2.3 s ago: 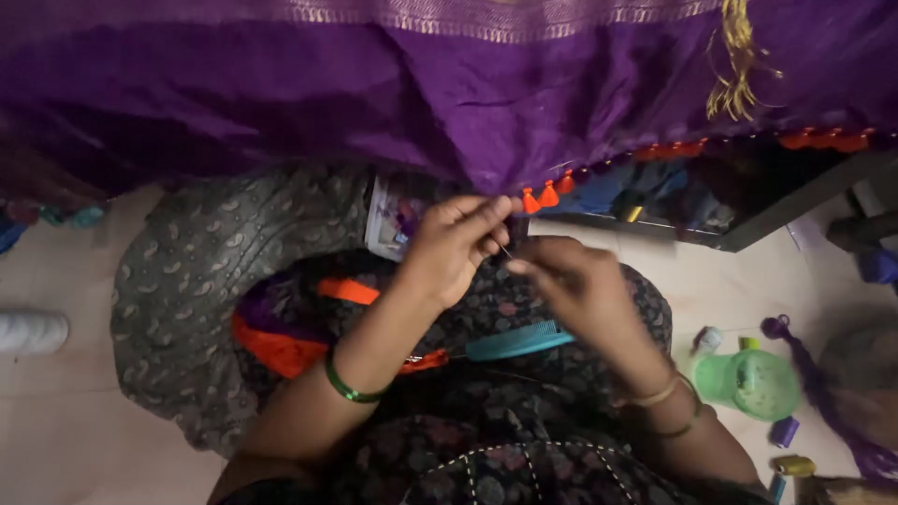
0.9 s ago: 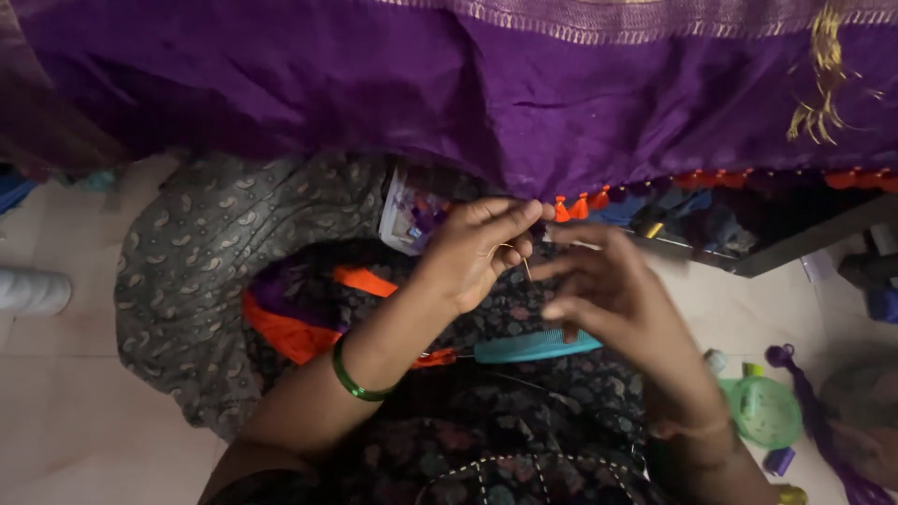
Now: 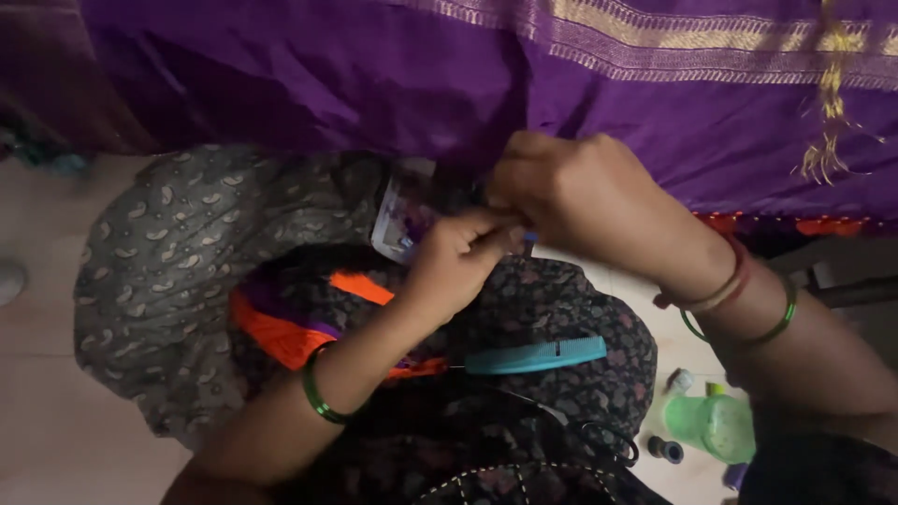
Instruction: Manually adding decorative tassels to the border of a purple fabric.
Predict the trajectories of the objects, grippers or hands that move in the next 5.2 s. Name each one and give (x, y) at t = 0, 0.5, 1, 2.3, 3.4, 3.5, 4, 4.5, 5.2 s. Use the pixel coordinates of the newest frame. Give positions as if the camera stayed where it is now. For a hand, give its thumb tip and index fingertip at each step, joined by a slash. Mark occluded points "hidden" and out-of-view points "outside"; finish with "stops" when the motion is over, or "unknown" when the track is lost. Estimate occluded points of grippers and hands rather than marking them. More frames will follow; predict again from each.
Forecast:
purple fabric with gold border: (470, 84) (479, 98) (510, 104) (521, 100) (526, 113) (529, 111) (536, 117) (534, 116) (529, 116)
thin gold thread strand: (516, 224) (539, 235) (543, 242) hidden (553, 235) (550, 236) (552, 241) (554, 240) (565, 249)
left hand: (519, 234)/(525, 221) (533, 241)/(536, 237) (528, 242)/(527, 234) (528, 236)/(526, 228) (551, 244)/(540, 238) (548, 250)/(539, 239) (555, 252)/(550, 247) (545, 246)/(547, 242) (548, 248)/(550, 250)
right hand: (513, 217)/(503, 196) (551, 212)/(563, 196) (566, 275)/(555, 253) (543, 220)/(533, 204) (561, 231)/(557, 233) (564, 232)/(558, 232) (556, 231)/(570, 232) (571, 239)/(569, 223) (568, 265)/(573, 240)

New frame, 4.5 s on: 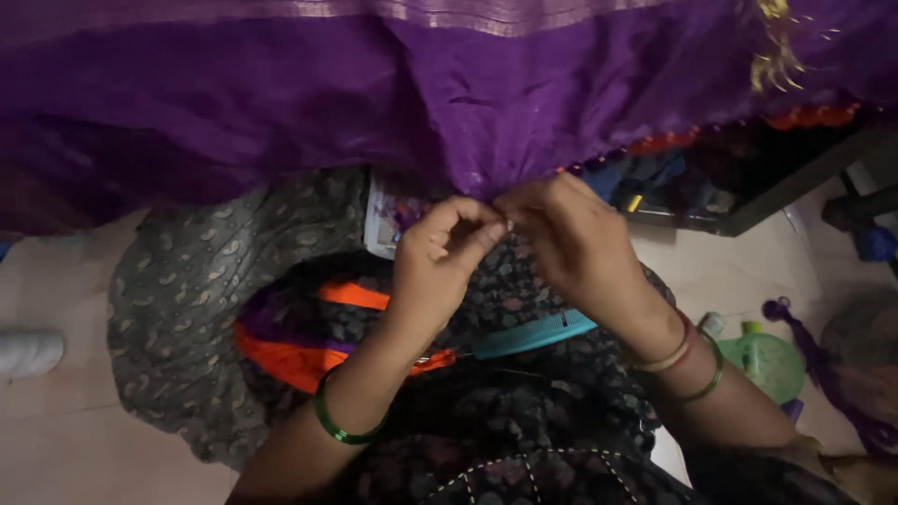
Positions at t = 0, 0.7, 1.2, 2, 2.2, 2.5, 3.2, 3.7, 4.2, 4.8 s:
purple fabric with gold border: (456, 95) (450, 97) (456, 97) (461, 92) (460, 96) (453, 89) (457, 94) (465, 93) (490, 95) (468, 96)
thin gold thread strand: (505, 220) (517, 228) (507, 218) (495, 207) (501, 208) (507, 212) (510, 209) (512, 207) (540, 209) (499, 190)
left hand: (501, 227)/(503, 222) (502, 230)/(505, 231) (521, 253)/(514, 232) (473, 192)/(465, 201) (477, 198)/(467, 208) (502, 204)/(502, 201) (476, 217)/(468, 211) (510, 223)/(509, 214) (511, 208)/(503, 212) (460, 193)/(454, 192)
right hand: (519, 218)/(510, 203) (521, 245)/(519, 219) (523, 230)/(519, 227) (542, 221)/(511, 207) (551, 225)/(516, 208) (528, 228)/(519, 214) (505, 223)/(491, 199) (531, 250)/(523, 206) (564, 209)/(569, 203) (559, 210)/(570, 212)

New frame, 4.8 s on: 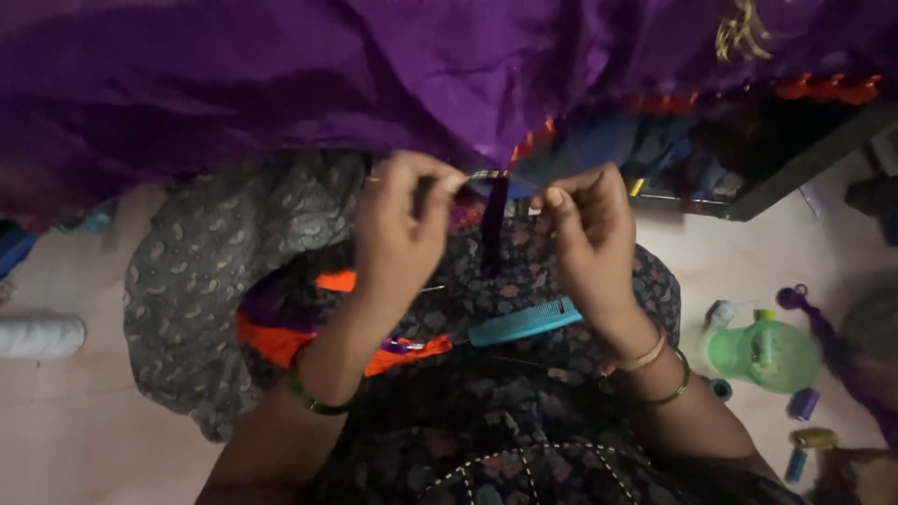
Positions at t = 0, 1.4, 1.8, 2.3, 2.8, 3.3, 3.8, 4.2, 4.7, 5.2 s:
purple fabric with gold border: (456, 77) (398, 91) (385, 112) (383, 92) (399, 88) (396, 93) (389, 98) (372, 128) stops
black-handled scissors: hidden (604, 391) (540, 276) (565, 256) (595, 214) (536, 186) (522, 187) (560, 244) (549, 353) (549, 353)
purple thread bundle with needle: (492, 227) (434, 204) (420, 230) (425, 198) (437, 202) (450, 211) (454, 213) (433, 273) (422, 281) (422, 222)
thin gold thread strand: (491, 174) (433, 154) (420, 180) (406, 141) hidden hidden hidden hidden hidden hidden
left hand: (450, 177)/(445, 175) (430, 173)/(424, 173) (411, 189)/(401, 200) (410, 164)/(404, 149) (446, 166)/(458, 162) (446, 182)/(465, 186) (451, 182)/(466, 179) (433, 244)/(446, 250) (411, 317)/(425, 322) (354, 258)/(372, 255)
right hand: (553, 194)/(564, 196) (637, 445)/(616, 422) (586, 355)/(593, 345) (589, 327)/(603, 319) (633, 290)/(661, 237) (585, 253)/(616, 203) (568, 260)/(588, 194) (620, 286)/(616, 257) (572, 297)/(558, 291) (493, 211)/(489, 203)

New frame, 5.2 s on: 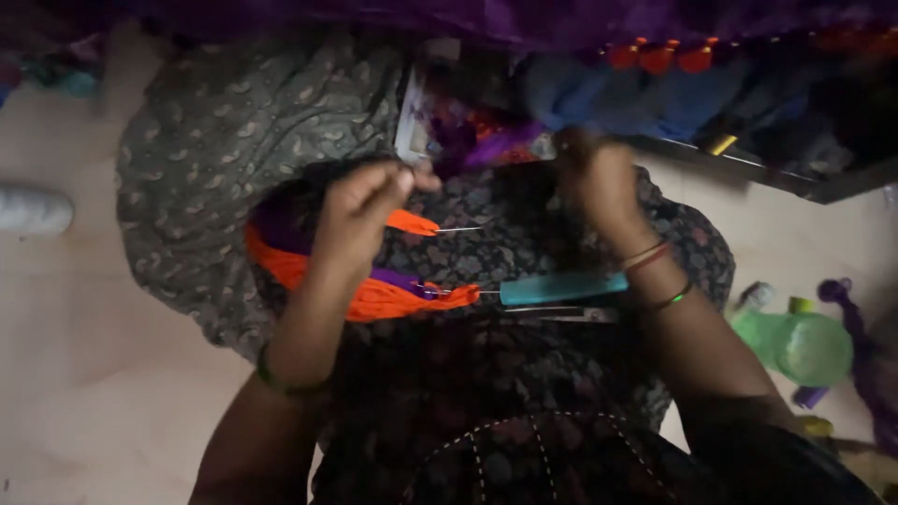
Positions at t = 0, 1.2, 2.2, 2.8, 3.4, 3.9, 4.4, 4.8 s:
purple fabric with gold border: (512, 17) (512, 17) outside outside outside outside outside outside
purple thread bundle with needle: (484, 149) (640, 169) (737, 227) (574, 185) (559, 188) (569, 181) (585, 169) (587, 157)
left hand: (409, 177)/(427, 177) (573, 206)/(536, 203) (598, 74)/(586, 113) (530, 84)/(532, 94) (540, 136)/(537, 136) (564, 122)/(566, 164) (585, 113)/(591, 143) (566, 130)/(567, 167)
right hand: (563, 149)/(559, 140) (846, 113)/(809, 115) (894, 184)/outside (581, 145)/(578, 136) (578, 145)/(562, 149) (565, 165)/(573, 146) (617, 126)/(637, 121) (704, 61)/(716, 61)

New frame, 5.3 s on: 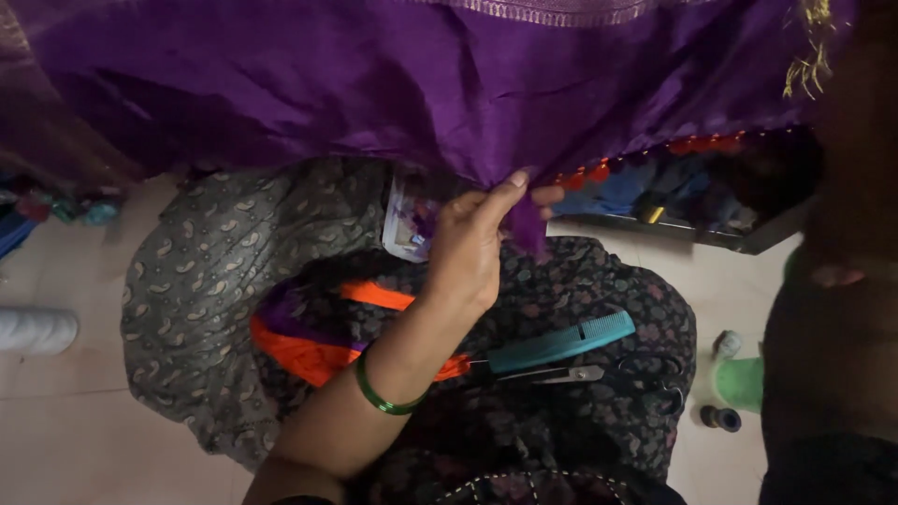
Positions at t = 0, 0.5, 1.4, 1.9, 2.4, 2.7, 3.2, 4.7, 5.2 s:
purple fabric with gold border: (477, 87) (482, 90) (483, 77) (516, 165) (537, 154) (501, 116) (489, 100) (484, 95) (481, 92)
turquoise comb: (560, 342) (560, 342) (560, 342) (560, 342) (565, 325) (599, 242) (614, 222) (549, 344) (549, 344)
purple thread bundle with needle: (528, 224) (519, 218) (508, 209) (529, 226) (503, 225) (515, 239) (512, 208) (533, 247) (543, 241)
left hand: (518, 176)/(537, 189) (523, 210)/(530, 202) (497, 211)/(496, 204) (525, 182)/(510, 191) (532, 172)/(536, 189) (523, 175)/(525, 186) (518, 180)/(521, 196) (534, 192)/(530, 210) (518, 211)/(524, 225)

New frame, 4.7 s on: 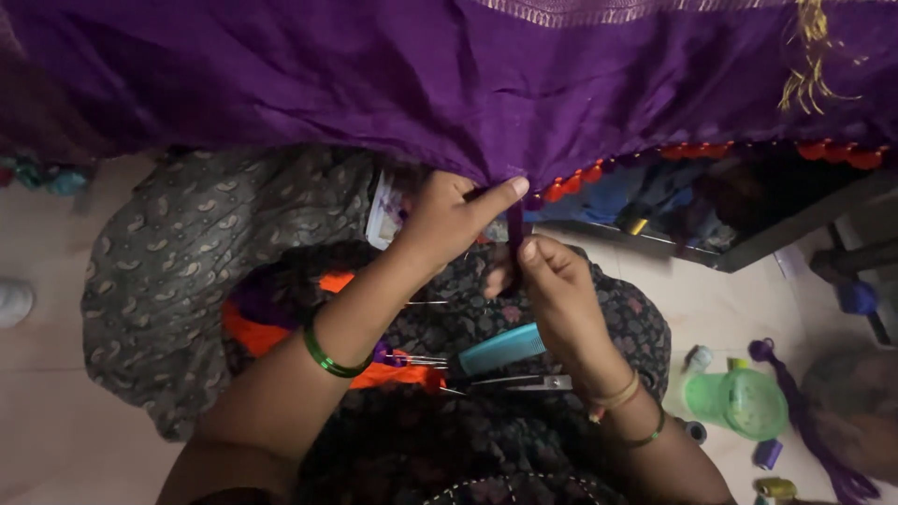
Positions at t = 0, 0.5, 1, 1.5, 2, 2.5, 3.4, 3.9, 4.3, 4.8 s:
purple fabric with gold border: (477, 81) (475, 80) (475, 78) (463, 45) (489, 51) (489, 52) (458, 69) (456, 87) (460, 91) (451, 92)
purple thread bundle with needle: (515, 236) (525, 230) (509, 239) (501, 212) (522, 231) (507, 222) (501, 235) (496, 233) (504, 240) (501, 231)
thin gold thread strand: hidden hidden hidden hidden hidden (748, 67) (527, 219) (505, 196) (479, 300) (492, 254)
left hand: (520, 181)/(515, 199) (502, 200)/(508, 216) (507, 211)/(525, 217) (487, 205)/(492, 193) (517, 211)/(524, 226) (512, 201)/(514, 202) (508, 190)/(513, 205) (483, 182)/(496, 194) (507, 203)/(520, 210) (501, 192)/(512, 209)
right hand: (530, 241)/(500, 254) (552, 245)/(515, 267) (491, 276)/(491, 262) (521, 190)/(502, 206) (528, 241)/(526, 247) (760, 79)/(747, 82) (565, 235)/(566, 231) (789, 289)/(768, 301) (524, 266)/(514, 228) (493, 274)/(514, 224)

